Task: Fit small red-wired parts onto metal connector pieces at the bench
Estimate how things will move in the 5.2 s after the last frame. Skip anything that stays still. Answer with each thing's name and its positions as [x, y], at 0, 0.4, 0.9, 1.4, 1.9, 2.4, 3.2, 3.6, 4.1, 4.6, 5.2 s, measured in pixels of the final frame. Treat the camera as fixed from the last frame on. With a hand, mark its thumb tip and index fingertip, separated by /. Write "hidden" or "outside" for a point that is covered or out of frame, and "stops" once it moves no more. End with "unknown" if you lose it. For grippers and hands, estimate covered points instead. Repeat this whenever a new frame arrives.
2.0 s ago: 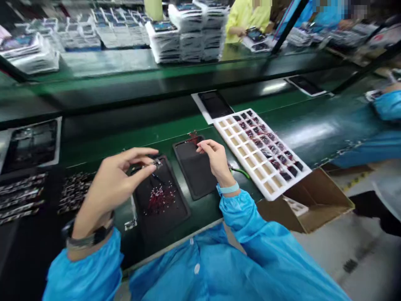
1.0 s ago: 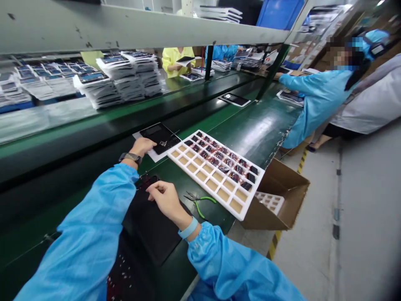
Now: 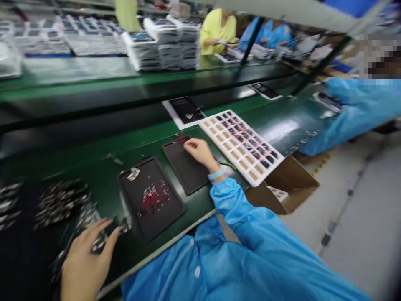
small circuit board with ribbon cable: [125, 226] [125, 226] [117, 228] [84, 222] [141, 174] [141, 176] [145, 177] [149, 177] stops
tiny black component: hidden hidden [187, 139] [172, 151] [156, 168] [156, 177] stops
left hand: [117, 228]/[117, 219] [117, 225]/[113, 217] [121, 229]/[123, 225] [100, 215]/[94, 214] [145, 175]/[150, 175] [148, 176]/[149, 178] [151, 179]/[149, 178] stops
right hand: [186, 147]/[184, 148] [186, 146]/[187, 142] [186, 140]/[186, 140] [172, 149]/[173, 151] [157, 166]/[158, 168] [155, 175]/[157, 177] [159, 178]/[160, 180] [157, 178]/[159, 181] [156, 179]/[158, 182] stops

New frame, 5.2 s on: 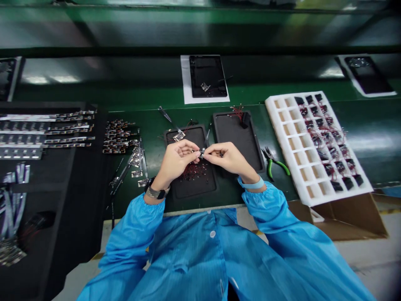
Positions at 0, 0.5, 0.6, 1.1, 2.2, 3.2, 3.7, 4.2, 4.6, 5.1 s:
small circuit board with ribbon cable: [200, 153] [201, 153] [201, 153] [201, 154] [203, 157] [202, 158] [201, 157] [163, 137] [160, 137] [164, 138]
left hand: [202, 154]/[198, 151] [202, 155]/[198, 152] [202, 154]/[198, 152] [202, 156]/[199, 154] [205, 161]/[201, 157] [206, 160]/[200, 157] [204, 159]/[199, 155] [166, 142]/[157, 131] [164, 138]/[157, 134] [166, 139]/[160, 134]
right hand: [203, 156]/[205, 160] [203, 158]/[205, 161] [203, 157]/[205, 161] [203, 159]/[205, 160] [203, 163]/[206, 161] [203, 163]/[205, 162] [203, 163]/[205, 160] [202, 159]/[206, 161] [196, 155]/[195, 152] [195, 155]/[194, 152]

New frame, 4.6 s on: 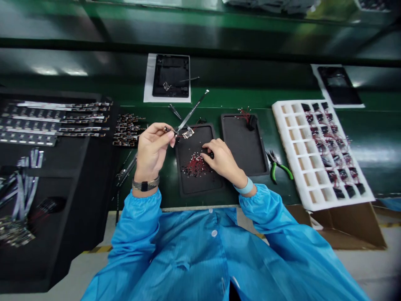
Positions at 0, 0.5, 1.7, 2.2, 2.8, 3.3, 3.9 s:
small circuit board with ribbon cable: [172, 132] [175, 134] [185, 136] [200, 156] [200, 158] [199, 159] [199, 162]
small red-wired part: hidden [199, 153] [210, 156] [206, 158] [204, 159] [203, 159] [203, 163]
left hand: [176, 133]/[169, 129] [178, 135]/[172, 130] [188, 142]/[186, 134] [204, 157]/[204, 152] [203, 157]/[204, 156] [202, 158]/[203, 157] [202, 163]/[202, 161]
right hand: [202, 153]/[201, 151] [201, 153]/[200, 151] [212, 153]/[213, 155] [207, 159]/[207, 161] [205, 160]/[207, 162] [204, 161]/[205, 163] [204, 164]/[205, 165]

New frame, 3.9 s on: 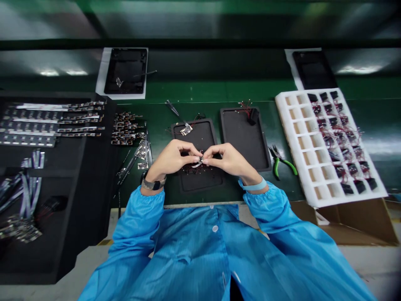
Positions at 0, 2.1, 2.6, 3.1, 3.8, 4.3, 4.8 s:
small circuit board with ribbon cable: [200, 159] hidden [276, 88] stops
small circuit board with ribbon cable: hidden hidden hidden hidden [148, 170] [145, 174] [143, 160]
right hand: [202, 162]/[204, 162] [227, 140]/[227, 135] [219, 137]/[223, 137] [243, 127]/[241, 122] [250, 138]/[252, 134] [249, 122]/[255, 119] [260, 115]/[258, 122]

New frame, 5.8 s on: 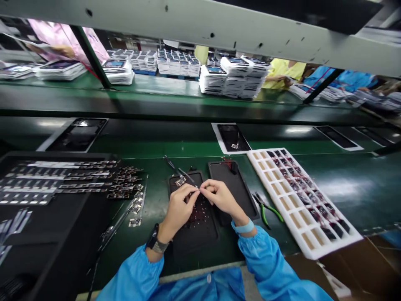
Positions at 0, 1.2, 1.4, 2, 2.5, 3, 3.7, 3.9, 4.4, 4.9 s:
small circuit board with ribbon cable: [195, 191] [191, 189] [195, 191] [195, 193] [195, 194] [195, 198] [195, 197] [173, 182] [173, 181] [176, 184]
tiny black component: [200, 190] [195, 189] [198, 191] [197, 193] [197, 194] [197, 197] [197, 198] hidden hidden hidden
small red-wired part: hidden hidden hidden hidden hidden hidden hidden hidden [189, 208] [196, 198]
left hand: [197, 192]/[199, 194] [194, 190]/[192, 188] [195, 192]/[193, 190] [198, 192]/[194, 191] [198, 195]/[194, 193] [197, 199]/[194, 197] [195, 198]/[193, 195] [176, 186]/[172, 183] [172, 183]/[169, 180] [180, 187]/[181, 181]
right hand: [199, 190]/[200, 192] [199, 191]/[200, 192] [198, 192]/[198, 193] [197, 195]/[198, 198] [197, 198]/[197, 200] [196, 202]/[197, 203] [199, 200]/[198, 196] [200, 200]/[200, 198] [189, 210]/[190, 208] [196, 198]/[198, 199]

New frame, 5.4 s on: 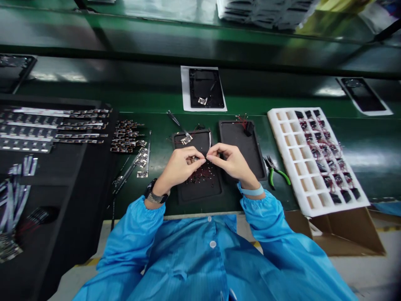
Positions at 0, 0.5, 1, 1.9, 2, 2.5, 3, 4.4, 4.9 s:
small circuit board with ribbon cable: [195, 158] [196, 156] [197, 151] [203, 159] [203, 160] [203, 166] [203, 166] [297, 105] [384, 86]
small red-wired part: [206, 158] [203, 155] [204, 150] [206, 160] [206, 161] [206, 166] [205, 167] hidden hidden
left hand: [206, 160]/[204, 163] [209, 158]/[204, 159] [204, 156]/[203, 146] [203, 159]/[206, 155] [204, 161]/[207, 157] [203, 165]/[208, 164] [203, 165]/[207, 165] [274, 110]/[266, 106] [375, 80]/[373, 81]
right hand: [207, 157]/[208, 157] [204, 156]/[204, 155] [215, 148]/[215, 148] [208, 163]/[208, 165] [207, 165]/[208, 167] [207, 170]/[207, 171] [206, 169]/[206, 171] [238, 135]/[241, 140] unknown

